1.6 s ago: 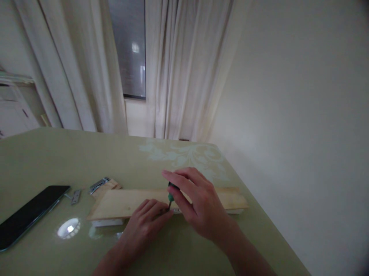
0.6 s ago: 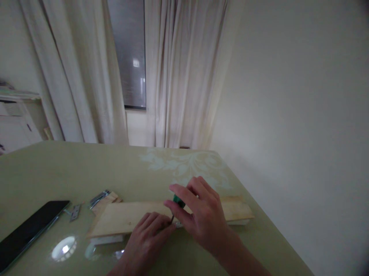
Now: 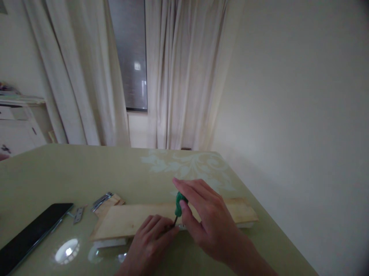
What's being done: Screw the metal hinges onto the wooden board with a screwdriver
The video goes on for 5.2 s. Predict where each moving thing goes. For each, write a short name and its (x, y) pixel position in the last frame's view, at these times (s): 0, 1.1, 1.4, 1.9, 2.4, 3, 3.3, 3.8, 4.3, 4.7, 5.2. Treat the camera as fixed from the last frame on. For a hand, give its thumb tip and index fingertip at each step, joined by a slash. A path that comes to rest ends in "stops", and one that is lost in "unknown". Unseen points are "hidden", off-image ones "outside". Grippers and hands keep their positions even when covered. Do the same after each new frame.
green-handled screwdriver: (180, 205) (180, 206) (179, 206) (179, 208) (179, 206) (200, 185) (205, 185) (204, 187) (206, 187) (204, 187) (203, 188)
left hand: (174, 237)/(179, 230) (175, 238)/(180, 230) (174, 239)/(179, 231) (172, 239)/(179, 230) (170, 236)/(178, 230) (164, 224)/(169, 216) (98, 196)/(93, 202) (93, 200)/(89, 205) (171, 214)/(176, 210) (177, 217)/(180, 219) (182, 223)/(185, 224)
right hand: (178, 203)/(169, 185) (172, 207)/(168, 189) (169, 211)/(170, 197) (171, 212)/(168, 200) (172, 206)/(171, 194) (201, 183)/(201, 170) (206, 183)/(207, 169) (203, 183)/(204, 170) (203, 184)/(203, 170) (199, 185)/(200, 171) (198, 186)/(198, 172)

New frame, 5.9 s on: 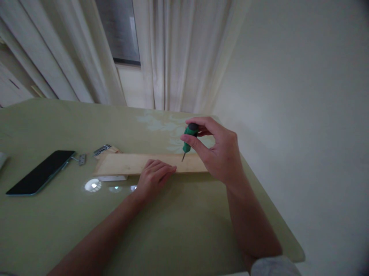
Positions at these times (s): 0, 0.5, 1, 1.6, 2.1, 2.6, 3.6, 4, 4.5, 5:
green-handled screwdriver: (189, 140) (189, 139) (188, 143) (185, 143) (185, 143) (183, 147) (178, 151) (175, 150) stops
small metal screw: (175, 169) (175, 168) (174, 169) (175, 169) (175, 169) (175, 169) (173, 171) (166, 172) stops
right hand: (182, 136)/(185, 125) (184, 134)/(186, 122) (183, 136)/(187, 126) (178, 138)/(183, 126) (180, 138)/(184, 126) (175, 144)/(176, 132) (167, 146)/(169, 140) (175, 144)/(163, 125) (172, 143)/(167, 130) (175, 143)/(166, 121)

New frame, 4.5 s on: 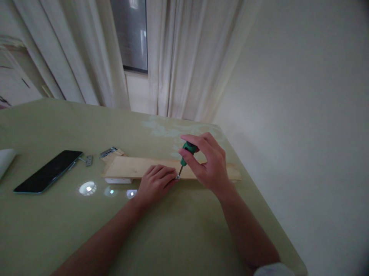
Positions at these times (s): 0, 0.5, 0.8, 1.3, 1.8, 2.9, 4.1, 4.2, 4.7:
left hand: (177, 179)/(178, 175) (178, 179)/(178, 175) (178, 179)/(178, 175) (178, 179)/(179, 174) (181, 175)/(180, 172) (182, 171)/(181, 173) stops
right hand: (184, 150)/(180, 137) (187, 150)/(181, 129) (187, 149)/(181, 132) (185, 150)/(183, 140) (182, 152)/(195, 145) (184, 152)/(197, 145) (187, 152)/(197, 148) (183, 148)/(197, 145) (185, 156)/(194, 147)

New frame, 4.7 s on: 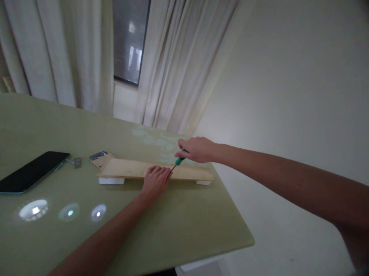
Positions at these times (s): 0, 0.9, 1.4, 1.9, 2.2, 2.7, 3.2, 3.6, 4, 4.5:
small metal screw: hidden hidden hidden hidden hidden (182, 162) (178, 167) (176, 168) stops
left hand: (171, 172)/(170, 174) (171, 172)/(169, 173) (170, 173)/(170, 173) (170, 173)/(170, 172) (170, 177)/(171, 172) (163, 180)/(166, 175) (165, 179)/(165, 174) stops
right hand: (177, 156)/(182, 151) (177, 155)/(183, 152) (178, 159)/(179, 152) (174, 154)/(181, 150) (170, 152)/(171, 144) (180, 151)/(174, 140) (177, 150)/(172, 143) (174, 152)/(171, 146) (175, 151)/(175, 147) (179, 151)/(179, 144)

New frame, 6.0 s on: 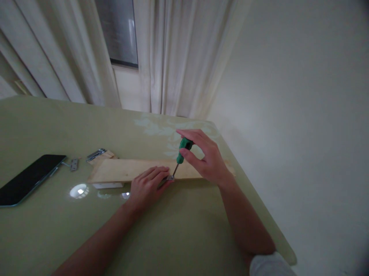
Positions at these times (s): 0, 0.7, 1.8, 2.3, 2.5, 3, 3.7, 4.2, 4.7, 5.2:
green-handled screwdriver: (182, 154) (180, 159) (183, 160) (183, 161) (181, 157) (180, 161) (184, 156) (180, 159) stops
right hand: (181, 150)/(177, 134) (180, 158)/(175, 144) (179, 153)/(177, 142) (177, 156)/(178, 147) (182, 156)/(174, 135) (180, 161)/(172, 143) (178, 149)/(187, 144) (180, 158)/(177, 144) (181, 158)/(180, 144) (180, 155)/(180, 144)

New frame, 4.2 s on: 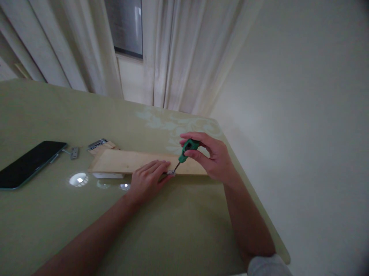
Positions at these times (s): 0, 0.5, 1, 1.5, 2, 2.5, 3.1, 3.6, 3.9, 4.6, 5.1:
green-handled screwdriver: (184, 154) (185, 153) (184, 154) (185, 155) (185, 156) (184, 158) (185, 160) (186, 159) (182, 159) (187, 156) (186, 162)
right hand: (184, 153)/(182, 138) (186, 153)/(185, 138) (184, 150)/(185, 139) (186, 151)/(184, 139) (181, 153)/(191, 145) (178, 154)/(189, 142) (191, 158)/(190, 154) (185, 161)/(195, 157) (189, 154)/(187, 153) (189, 158)/(190, 149) (193, 162)/(190, 156)

